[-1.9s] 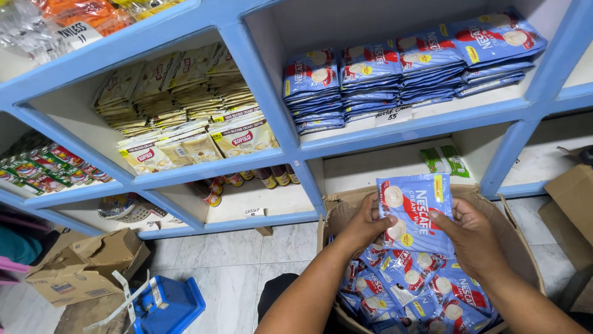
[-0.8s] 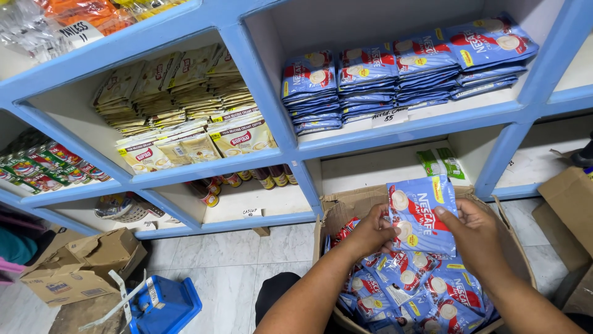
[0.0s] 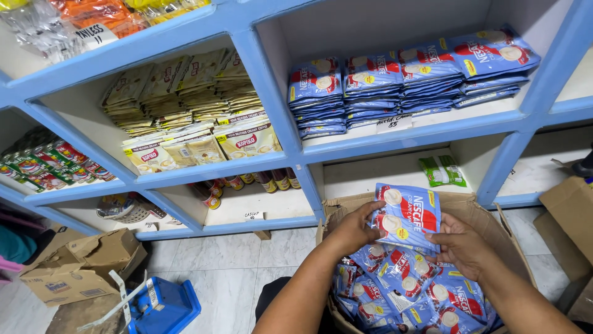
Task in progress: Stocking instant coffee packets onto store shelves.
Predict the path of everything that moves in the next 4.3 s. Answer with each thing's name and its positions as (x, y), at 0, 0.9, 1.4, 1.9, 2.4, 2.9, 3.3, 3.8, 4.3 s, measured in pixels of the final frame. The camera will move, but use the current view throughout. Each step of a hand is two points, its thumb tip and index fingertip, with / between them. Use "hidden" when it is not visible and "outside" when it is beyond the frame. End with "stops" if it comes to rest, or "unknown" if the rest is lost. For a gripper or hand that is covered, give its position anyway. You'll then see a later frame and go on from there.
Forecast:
blue Nescafe Creamy White sachet bundle: (406, 216) (421, 199) (446, 96) (463, 35) (465, 44) (471, 45) (472, 43) (467, 45) hidden
left hand: (383, 233)/(384, 204) (386, 225)/(392, 197) (408, 136)/(414, 112) (429, 77)/(435, 53) (442, 75)/(451, 63) (416, 80)/(425, 65) (414, 83)/(428, 65) (415, 88)/(436, 69) (368, 176)/(379, 163)
right hand: (426, 237)/(423, 219) (437, 232)/(440, 198) (463, 136)/(469, 103) (490, 65)/(506, 26) (482, 65)/(487, 32) (468, 81)/(462, 53) (449, 98)/(448, 57) (446, 95)/(446, 55) (387, 190)/(383, 180)

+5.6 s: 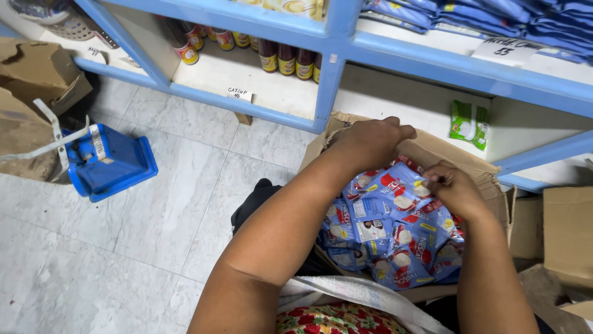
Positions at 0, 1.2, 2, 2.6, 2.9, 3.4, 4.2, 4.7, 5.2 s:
blue Nescafe Creamy White sachet bundle: hidden (422, 151) (425, 146) (427, 142) (434, 135) (442, 139) (448, 130) (456, 124) (476, 134)
left hand: (392, 149)/(411, 135) (409, 129)/(415, 117) (408, 145)/(406, 120) (399, 144)/(406, 129) (400, 147)/(411, 124) (400, 155)/(416, 127) (404, 146)/(419, 120) (414, 141)/(431, 119) (424, 143)/(444, 126)
right hand: (424, 185)/(423, 180) (438, 153)/(437, 135) (458, 138)/(445, 132) (441, 146)/(444, 132) (443, 151)/(456, 122) (448, 157)/(466, 122) (464, 154)/(480, 120) (472, 147)/(482, 123) (497, 159)/(502, 130)

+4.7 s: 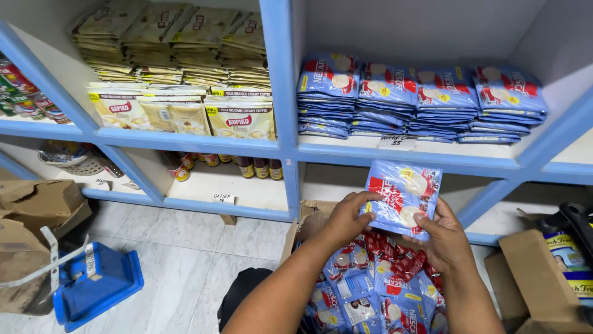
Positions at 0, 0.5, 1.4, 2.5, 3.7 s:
blue Nescafe Creamy White sachet bundle: (401, 199) (412, 205) (440, 224) (451, 254) (441, 63)
left hand: (374, 216)/(381, 197) (377, 217)/(387, 202) (393, 238)/(408, 224) (412, 262)/(427, 249) (409, 91)/(421, 71)
right hand: (419, 215)/(421, 195) (434, 222)/(432, 199) (463, 218)/(462, 206) (468, 270)/(470, 251) (458, 86)/(467, 52)

